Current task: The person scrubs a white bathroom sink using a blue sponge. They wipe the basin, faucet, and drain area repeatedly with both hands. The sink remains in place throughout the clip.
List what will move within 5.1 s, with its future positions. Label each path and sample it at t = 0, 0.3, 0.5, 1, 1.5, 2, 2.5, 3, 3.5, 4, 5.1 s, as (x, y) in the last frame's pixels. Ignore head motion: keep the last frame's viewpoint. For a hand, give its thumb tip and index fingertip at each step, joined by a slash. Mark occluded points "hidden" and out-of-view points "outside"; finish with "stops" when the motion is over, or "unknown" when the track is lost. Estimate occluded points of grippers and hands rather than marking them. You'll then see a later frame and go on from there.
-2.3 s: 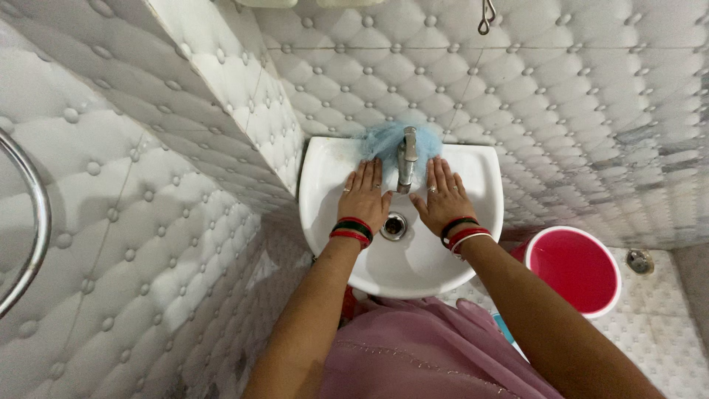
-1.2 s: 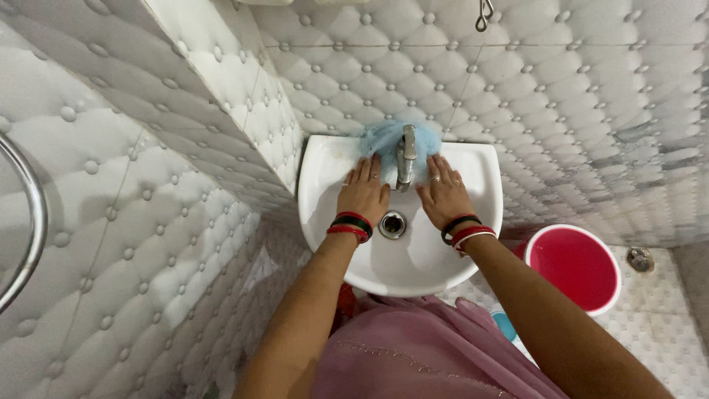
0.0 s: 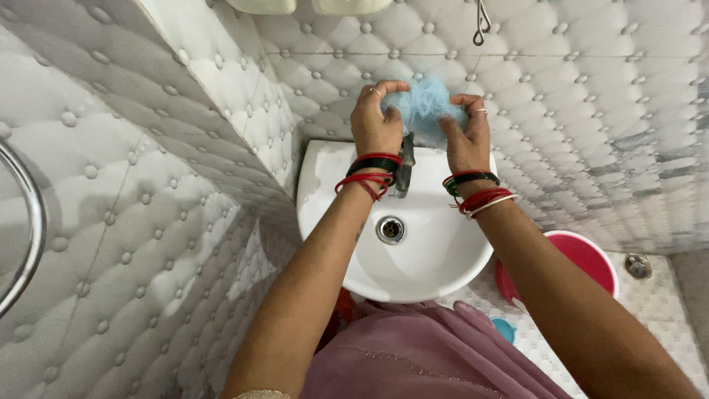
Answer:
light blue mesh sponge: (423, 107) (420, 98) (393, 111) (378, 84) (413, 147) (415, 163) (413, 163) (412, 164) (413, 162) (417, 157) (412, 171)
left hand: (391, 115)/(402, 90) (383, 104)/(393, 83) (354, 109)/(361, 91) (338, 108)/(333, 84) (402, 149)/(393, 132) (399, 167)/(409, 146) (396, 156)/(412, 142) (396, 161)/(411, 147) (395, 161)/(409, 146) (407, 168)/(402, 133) (402, 194)/(398, 173)
right hand: (442, 120)/(449, 104) (444, 119)/(446, 81) (419, 141)/(420, 100) (418, 96)/(402, 61) (433, 162)/(425, 138) (428, 168)/(419, 157) (427, 161)/(420, 156) (428, 166)/(420, 158) (425, 163)/(419, 156) (429, 167)/(428, 154) (422, 175)/(430, 159)

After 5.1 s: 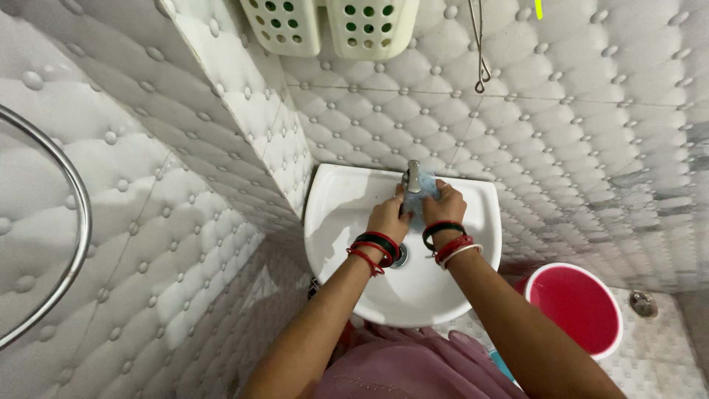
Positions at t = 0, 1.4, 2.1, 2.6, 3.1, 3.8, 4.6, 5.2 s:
light blue mesh sponge: (421, 193) (419, 206) (404, 232) (402, 226) (399, 184) (404, 184) (406, 183) (407, 192)
left hand: (410, 215)/(407, 194) (401, 215)/(402, 186) (390, 205)/(400, 201) (404, 225)/(384, 213) (405, 192)/(386, 171) (410, 198)/(402, 186) (417, 196)/(402, 171) (413, 196)/(401, 172)
right hand: (430, 197)/(439, 182) (425, 207)/(433, 192) (415, 234)/(411, 222) (406, 227)/(411, 213) (426, 179)/(427, 165) (415, 177)/(422, 159) stops

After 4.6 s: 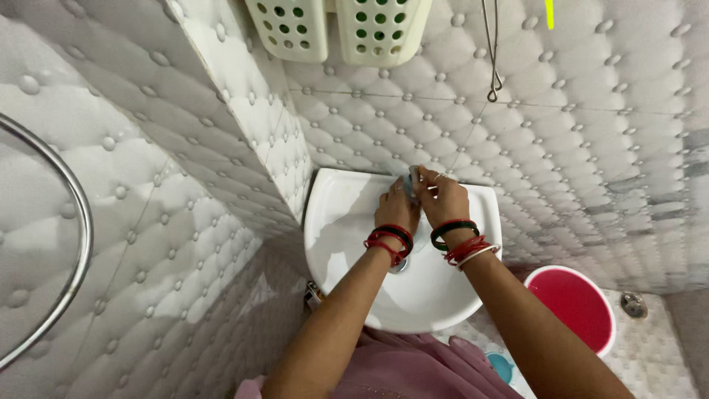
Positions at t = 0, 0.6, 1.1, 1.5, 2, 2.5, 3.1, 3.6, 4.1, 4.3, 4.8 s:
light blue mesh sponge: (405, 191) (406, 200) (381, 220) (394, 220) (388, 217) (376, 206) (358, 218) (346, 228) (368, 234) (361, 223) (378, 238)
left hand: (417, 204)/(401, 179) (412, 204)/(400, 180) (377, 209)/(369, 188) (388, 218)/(384, 188) (383, 214)/(372, 184) (368, 209)/(359, 176) (354, 218)/(330, 198) (337, 232)/(316, 207) (369, 231)/(360, 195) (356, 217)/(339, 187) (388, 221)/(385, 187)

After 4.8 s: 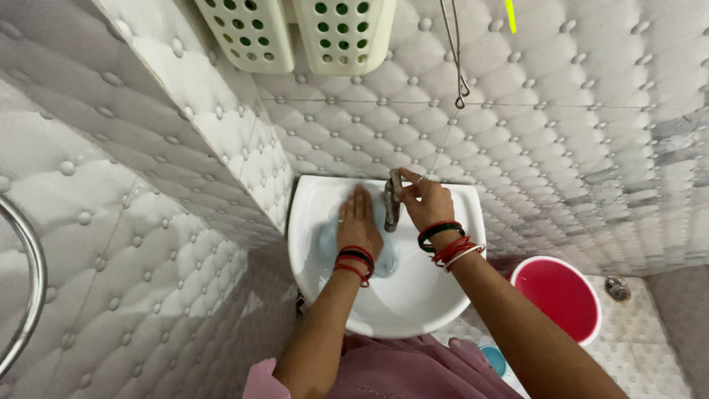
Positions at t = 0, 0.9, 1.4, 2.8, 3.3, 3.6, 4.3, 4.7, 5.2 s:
light blue mesh sponge: (360, 238) (339, 227) (350, 234) (384, 239) (399, 241) (438, 217) (444, 212) (447, 215) (451, 210)
left hand: (369, 220)/(365, 187) (336, 219)/(324, 191) (341, 227)/(339, 196) (347, 196)/(350, 204) (354, 195)/(344, 194) (371, 213)/(354, 192) (406, 226)/(379, 184) stops
right hand: (399, 190)/(403, 168) (401, 193)/(402, 172) (399, 194)/(399, 173) (390, 251)/(378, 218) (400, 247)/(379, 220) (456, 221)/(447, 209) (437, 226)/(445, 198) (442, 225)/(448, 195) (446, 224)/(452, 192)

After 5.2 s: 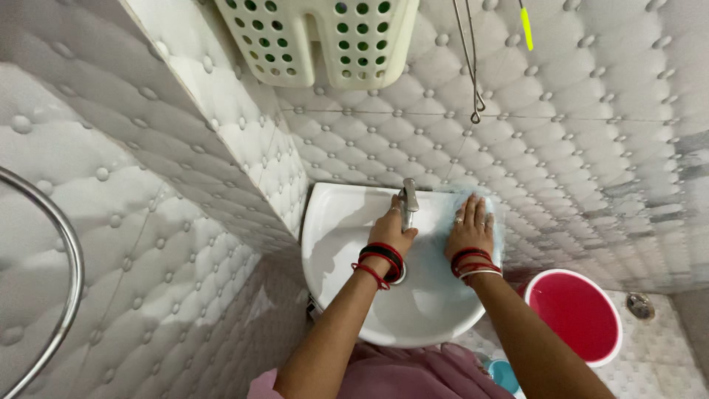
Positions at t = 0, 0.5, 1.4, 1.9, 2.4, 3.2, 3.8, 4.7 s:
light blue mesh sponge: (465, 219) (479, 225) (476, 224) (475, 226) (452, 272) (478, 219) (456, 215) (431, 284)
left hand: (414, 232)/(392, 193) (412, 232)/(391, 194) (415, 231)/(392, 191) (414, 234)/(394, 198) (442, 291)/(438, 233) (399, 259)/(393, 245) (345, 251)/(344, 226) (352, 256)/(336, 226)
right hand: (460, 234)/(467, 201) (477, 223)/(488, 202) (475, 231)/(482, 200) (479, 233)/(485, 203) (455, 256)/(448, 236) (484, 232)/(481, 211) (457, 233)/(453, 214) (416, 301)/(437, 285)

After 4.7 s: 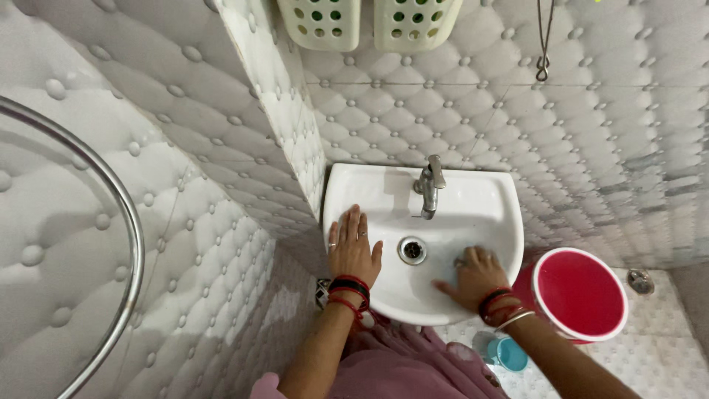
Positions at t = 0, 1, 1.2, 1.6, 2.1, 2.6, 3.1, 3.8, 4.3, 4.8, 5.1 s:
light blue mesh sponge: (458, 267) (466, 264) (422, 290) (461, 268) (428, 304) (404, 300) (411, 290) (390, 279) (404, 259) (453, 241) (400, 240)
left hand: (379, 242)/(361, 212) (380, 237)/(350, 220) (379, 238)/(352, 223) (379, 237)/(356, 225) (375, 236)/(360, 233) stops
right hand: (444, 284)/(462, 267) (449, 284)/(478, 275) (406, 304)/(433, 299) (477, 273)/(461, 261) (429, 331)/(412, 303) (398, 319)/(416, 313) (411, 296)/(409, 272) (388, 302)/(387, 294) (389, 280)/(391, 258) (438, 261)/(445, 239) (379, 261)/(376, 232)

